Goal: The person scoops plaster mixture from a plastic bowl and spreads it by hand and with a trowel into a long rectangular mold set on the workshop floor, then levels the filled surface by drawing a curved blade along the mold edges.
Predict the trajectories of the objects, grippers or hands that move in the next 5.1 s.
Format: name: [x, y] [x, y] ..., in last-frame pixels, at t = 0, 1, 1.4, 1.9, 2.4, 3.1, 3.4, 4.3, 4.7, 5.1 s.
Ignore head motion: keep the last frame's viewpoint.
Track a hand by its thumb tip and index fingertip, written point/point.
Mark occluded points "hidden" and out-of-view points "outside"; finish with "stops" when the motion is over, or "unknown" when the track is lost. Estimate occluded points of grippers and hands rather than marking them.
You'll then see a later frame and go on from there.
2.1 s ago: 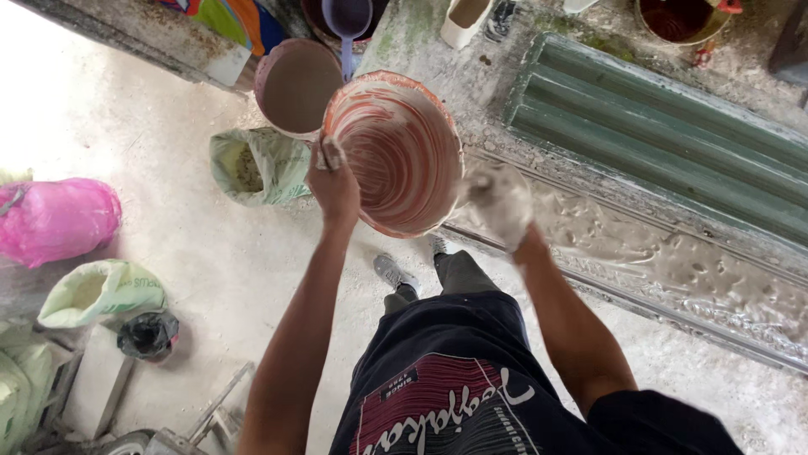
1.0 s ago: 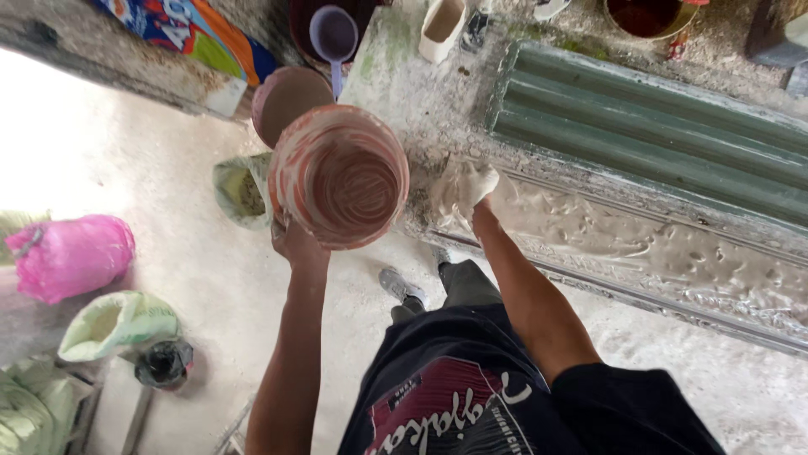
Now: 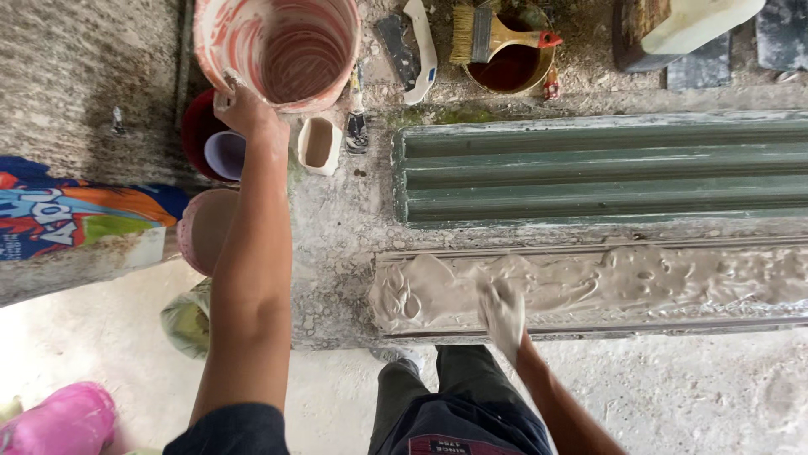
orange plastic bowl streaked with plaster: [278, 43] [289, 56] [289, 56] [289, 56] hidden hidden hidden hidden hidden hidden
curved leveling blade: [424, 51] [421, 35] [411, 29] [402, 146] [372, 251] [377, 254] [377, 250] [388, 239] [418, 240] [456, 235]
left hand: [217, 51]/[217, 50] [340, 326]/[321, 316] [346, 341]/[328, 331] [360, 292]/[366, 280] [364, 329]/[353, 321] [372, 310]/[359, 309] [369, 309]/[360, 306] [371, 302]/[359, 297] [405, 302]/[395, 297] [464, 299]/[451, 295]
right hand: [485, 281]/[481, 297] [402, 73]/[421, 82] [391, 68]/[408, 74] [384, 217]/[381, 220] [401, 226]/[389, 235] [357, 225]/[345, 223] [351, 225]/[355, 222] [367, 216]/[376, 222] [419, 216]/[410, 217] [471, 215]/[462, 215]

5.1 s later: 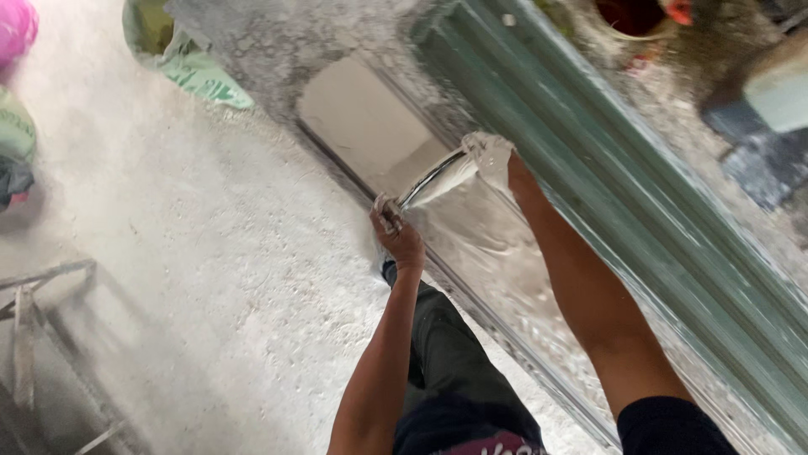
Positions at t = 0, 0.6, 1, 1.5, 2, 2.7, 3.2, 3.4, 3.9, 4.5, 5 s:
curved leveling blade: [432, 176] [549, 295] [630, 367] outside outside outside outside outside outside outside outside
left hand: [387, 200]/[380, 184] [509, 317]/[503, 305] [587, 394]/[579, 381] outside outside outside outside outside outside outside outside
right hand: [463, 139]/[455, 136] [584, 252]/[572, 251] [668, 335]/[653, 329] [792, 439]/[769, 434] outside outside outside outside outside outside outside

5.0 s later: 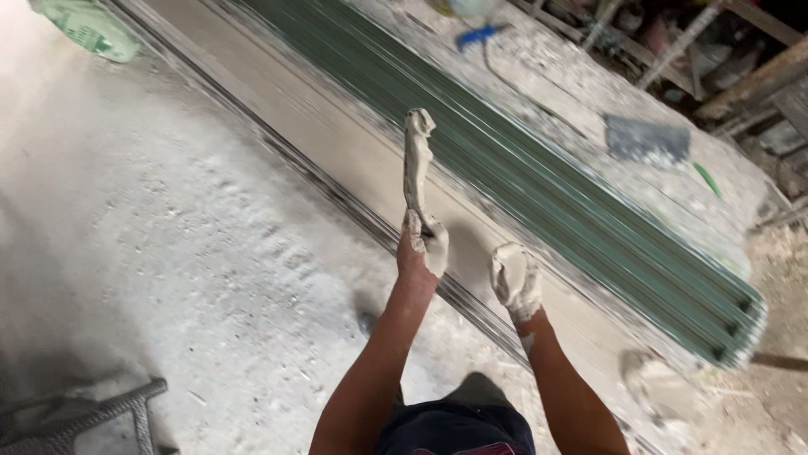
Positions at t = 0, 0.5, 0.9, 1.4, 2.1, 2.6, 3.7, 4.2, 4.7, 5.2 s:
curved leveling blade: [417, 167] [212, 60] outside outside outside outside outside outside outside outside
left hand: [417, 208]/[423, 201] [242, 111]/[239, 108] [95, 4]/[92, 2] outside outside outside outside outside outside [121, 9]/[119, 6]
right hand: [526, 244]/[510, 241] [369, 129]/[352, 133] [231, 45]/[226, 55] outside outside outside outside outside outside outside

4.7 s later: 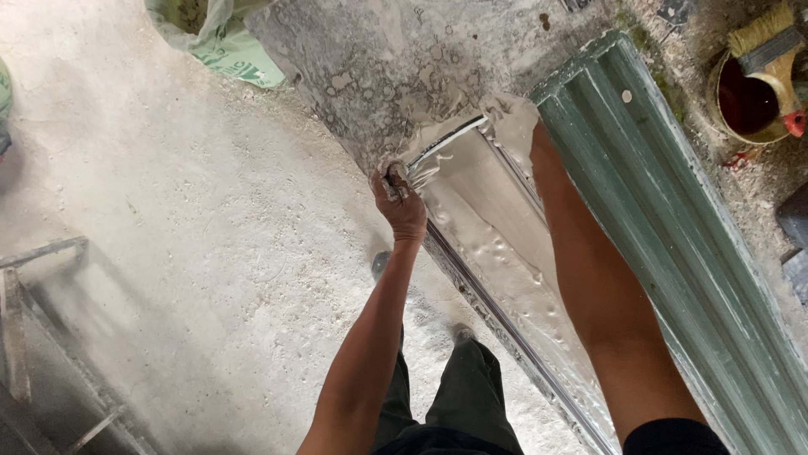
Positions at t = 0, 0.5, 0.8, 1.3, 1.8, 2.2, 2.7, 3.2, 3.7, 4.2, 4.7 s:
curved leveling blade: [447, 140] [494, 211] [532, 263] [604, 358] [666, 436] outside outside outside outside outside outside
left hand: [399, 167]/[387, 152] [445, 231]/[436, 216] [484, 285]/[477, 272] [556, 376]/[554, 365] outside/[620, 447] outside outside outside outside outside outside
right hand: [487, 106]/[476, 106] [531, 172]/[525, 188] [568, 227]/[559, 234] [641, 324]/[637, 338] [703, 411]/[690, 411] outside outside outside outside outside outside

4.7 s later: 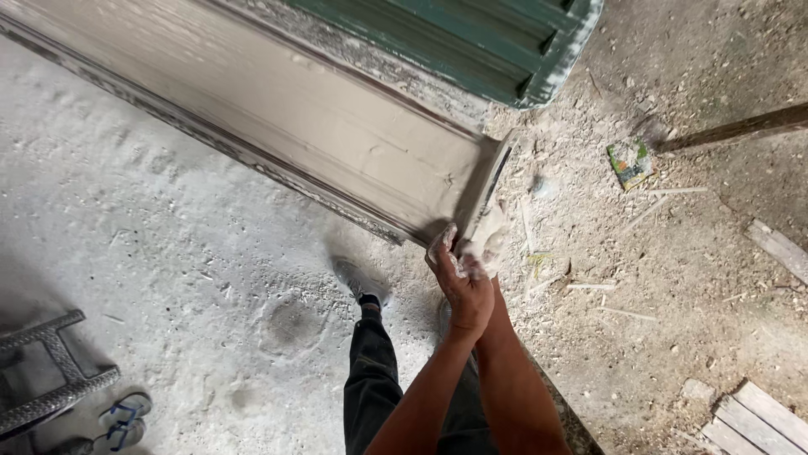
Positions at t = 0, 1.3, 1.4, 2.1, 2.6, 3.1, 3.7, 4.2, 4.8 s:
curved leveling blade: [484, 192] outside outside outside outside outside outside outside outside
left hand: [473, 252]/[451, 231] outside outside outside outside outside outside outside outside
right hand: [473, 240]/[447, 243] outside outside outside outside outside outside outside outside

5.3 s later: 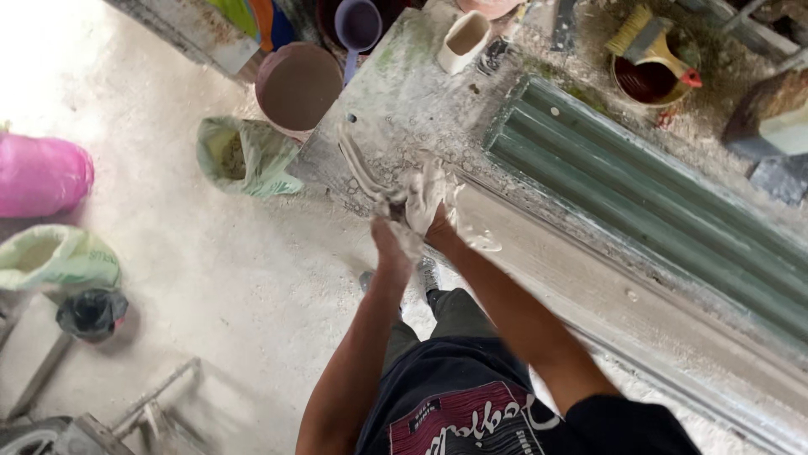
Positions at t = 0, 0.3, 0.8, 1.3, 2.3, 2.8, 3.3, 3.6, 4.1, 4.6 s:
curved leveling blade: [361, 167] [337, 123] [405, 144] [328, 123] [428, 190] [429, 195] [428, 195] [434, 201] [473, 221] [535, 248]
left hand: [378, 193]/[390, 183] [361, 166]/[384, 171] [418, 177]/[431, 172] [370, 166]/[349, 165] [408, 232]/[400, 214] [406, 242]/[400, 229] [406, 238]/[392, 230] [416, 241]/[407, 233] [451, 260]/[445, 252] [521, 292]/[513, 283]
right hand: [412, 176]/[401, 166] [443, 224]/[437, 223] [431, 171]/[421, 164] [439, 202]/[423, 197] [463, 150]/[462, 145] [473, 167]/[489, 157] [478, 169]/[485, 157] [482, 172]/[485, 160] [529, 195]/[522, 184] [583, 207]/[586, 194]

